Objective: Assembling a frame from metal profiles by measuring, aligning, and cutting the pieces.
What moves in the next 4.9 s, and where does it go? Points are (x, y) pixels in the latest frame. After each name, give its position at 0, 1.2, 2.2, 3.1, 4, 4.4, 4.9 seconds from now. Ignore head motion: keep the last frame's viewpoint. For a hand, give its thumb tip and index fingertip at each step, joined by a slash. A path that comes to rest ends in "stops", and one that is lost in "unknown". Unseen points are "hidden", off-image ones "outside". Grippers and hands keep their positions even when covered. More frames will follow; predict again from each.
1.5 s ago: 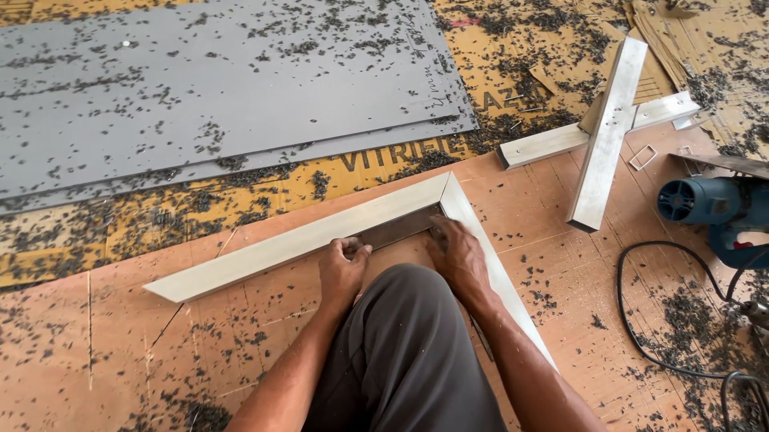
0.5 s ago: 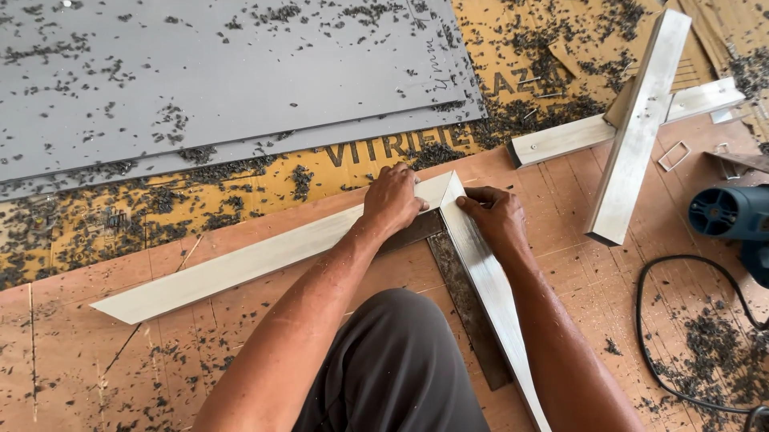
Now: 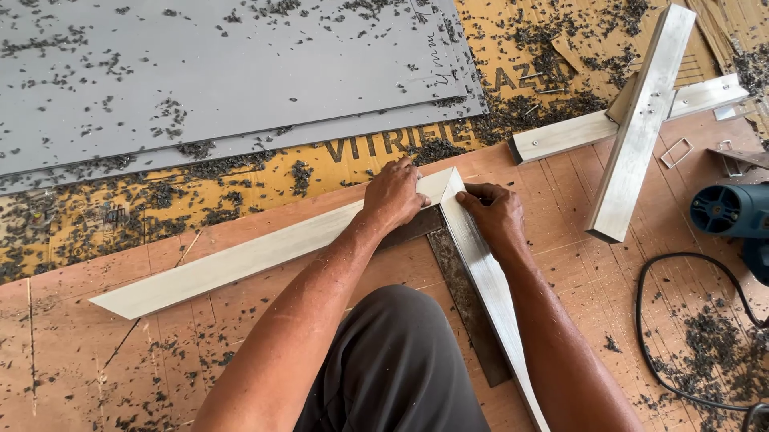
aluminium profile with two mitred ends: (282, 242) (270, 246) (266, 239) (277, 235) stops
mitred aluminium profile with drilled holes: (500, 302) (520, 301) stops
dark metal try square: (439, 236) (439, 256) (408, 199) stops
left hand: (429, 203)/(416, 180) (383, 196)/(373, 194) (376, 201)/(353, 161) (372, 190)/(354, 165) stops
right hand: (460, 198)/(469, 192) (440, 302)/(467, 277) (429, 249)/(429, 241) (425, 208)/(423, 195) stops

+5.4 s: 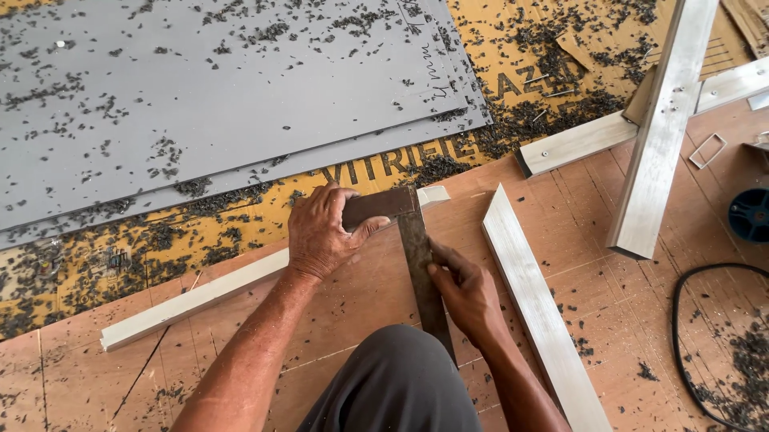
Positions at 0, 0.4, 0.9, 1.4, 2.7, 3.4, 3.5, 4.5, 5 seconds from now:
aluminium profile with two mitred ends: (276, 264) (272, 267) (272, 268) (273, 266) (272, 262) (272, 262) (271, 264) (269, 268) (133, 328)
mitred aluminium profile with drilled holes: (543, 318) (522, 264) (554, 327) (553, 327) (558, 351) (563, 343) (551, 328) (696, 113) (394, 215)
dark metal try square: (411, 228) (414, 227) (416, 228) (414, 228) (414, 226) (415, 225) (415, 225) (411, 218) (419, 249)
right hand: (433, 269)/(433, 241) (490, 274)/(539, 236) (507, 270)/(521, 245) (513, 267)/(524, 250) (476, 280)/(509, 244) (559, 236)/(527, 232) (565, 221)/(523, 221) outside (629, 153)/(597, 122)

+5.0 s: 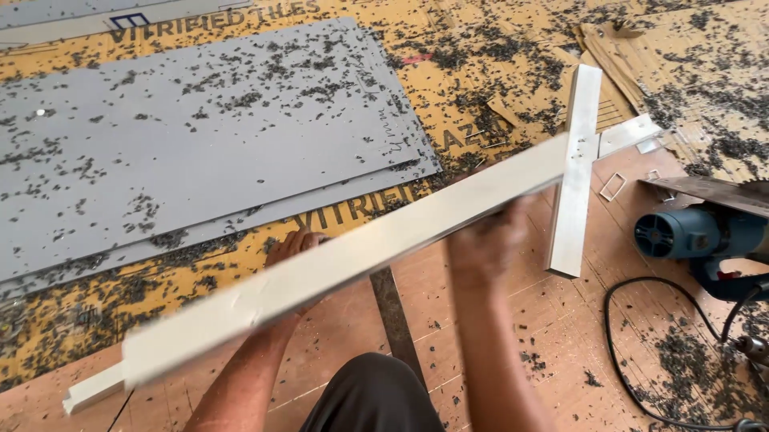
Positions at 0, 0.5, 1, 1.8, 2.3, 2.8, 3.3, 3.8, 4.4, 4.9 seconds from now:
aluminium profile with two mitred ends: (96, 388) (95, 397) (99, 402) (99, 402) (99, 402) (99, 402) (99, 402) (170, 357) (175, 355) (176, 353)
mitred aluminium profile with drilled holes: (361, 252) (350, 262) (338, 273) (289, 308) (265, 305) (207, 305) (212, 314) (249, 315) (260, 310) (261, 309)
dark metal try square: (383, 286) (386, 285) (377, 291) (331, 350) stops
left hand: (345, 261)/(323, 240) (342, 259)/(322, 240) (336, 285)/(311, 270) (305, 386)/(301, 377) (370, 289)/(313, 264) (313, 261)/(267, 257) (315, 276)/(271, 265) (323, 292)/(284, 295) stops
right hand: (538, 191)/(512, 169) (511, 208)/(482, 184) (496, 221)/(464, 184) (452, 238)/(424, 210) (449, 241)/(419, 217) (404, 228)/(422, 201) (397, 235)/(423, 207) (419, 236)/(405, 219) (431, 232)/(431, 208) (436, 234)/(424, 209)

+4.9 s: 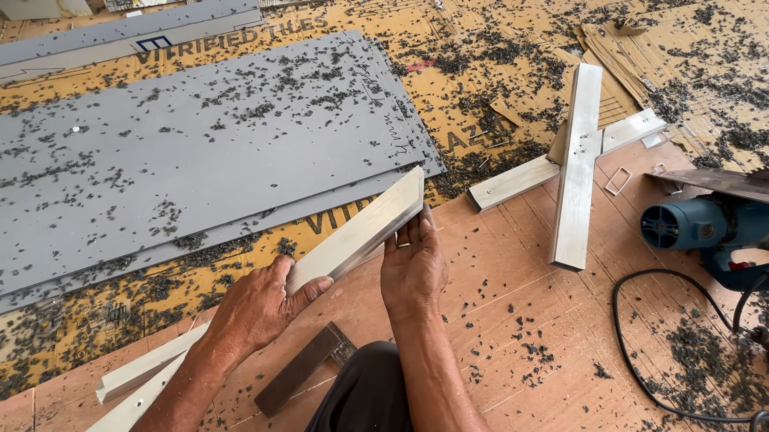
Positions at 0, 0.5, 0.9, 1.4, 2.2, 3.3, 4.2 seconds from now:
aluminium profile with two mitred ends: (186, 342) (272, 290) (272, 290) (310, 292) (312, 309) (226, 325) outside
mitred aluminium profile with drilled holes: (264, 300) (210, 294) (239, 303) (255, 309) (258, 321) (186, 332) outside
left hand: (323, 283)/(290, 291) (278, 286)/(248, 248) (300, 300)/(278, 261) (303, 310)/(276, 271) (310, 323)/(297, 281) (216, 353)/(185, 320) outside
right hand: (432, 227)/(422, 203) (459, 232)/(456, 218) (426, 236)/(425, 226) (410, 247)/(402, 244) (426, 247)/(406, 247) (387, 228)/(361, 219) (334, 246)/(323, 252)

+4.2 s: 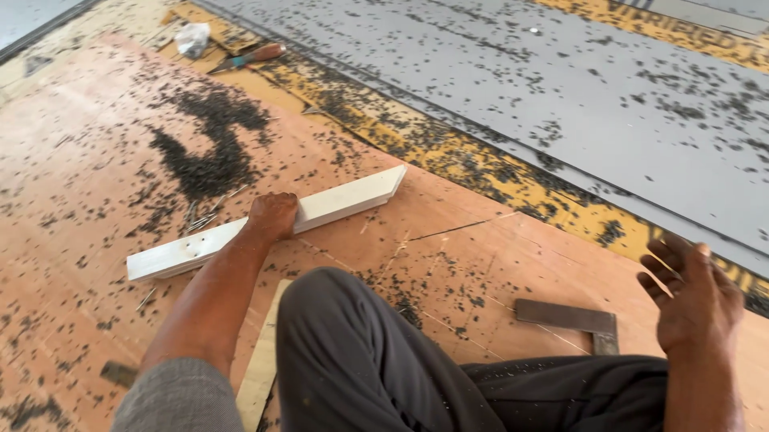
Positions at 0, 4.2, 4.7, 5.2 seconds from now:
aluminium profile with two mitred ends: (306, 224) (279, 235) stops
dark metal try square: (601, 328) (601, 328) (601, 328) (612, 302)
left hand: (292, 235)/(291, 209) (536, 229)/(522, 216) (533, 231)/(520, 223) (554, 319)/(555, 276)

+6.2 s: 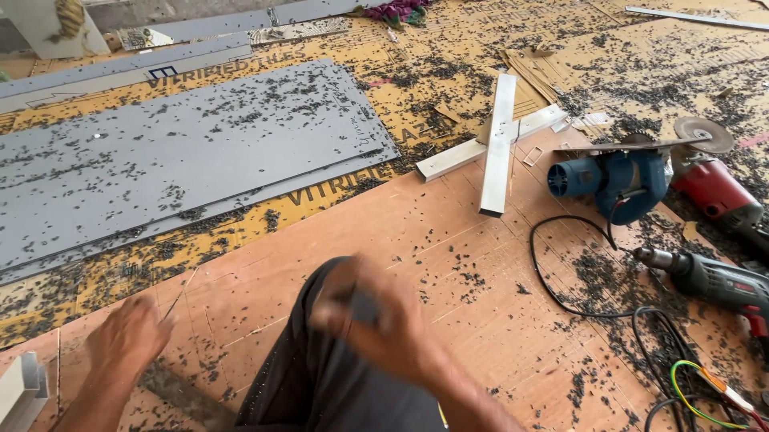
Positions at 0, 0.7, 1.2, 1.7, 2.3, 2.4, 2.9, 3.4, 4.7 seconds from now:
small rectangular aluminium offcut ring: (532, 156) (532, 156) (532, 156) (532, 156) (532, 156) (532, 156) (534, 155) (482, 114) (456, 81)
left hand: (169, 330)/(144, 327) (440, 184)/(427, 162) (485, 226)/(491, 197) (503, 214)/(504, 205) (481, 234)/(481, 232) (484, 233)/(483, 232) (491, 227)/(484, 215) (490, 228)/(489, 220) (495, 213)/(494, 194)
right hand: (320, 309)/(330, 294) (534, 327)/(540, 306) (701, 332)/(716, 318) outside (543, 164)/(550, 161) (528, 161)/(536, 158) (517, 157)/(522, 155) (471, 105)/(472, 95) (656, 183)/(641, 179)

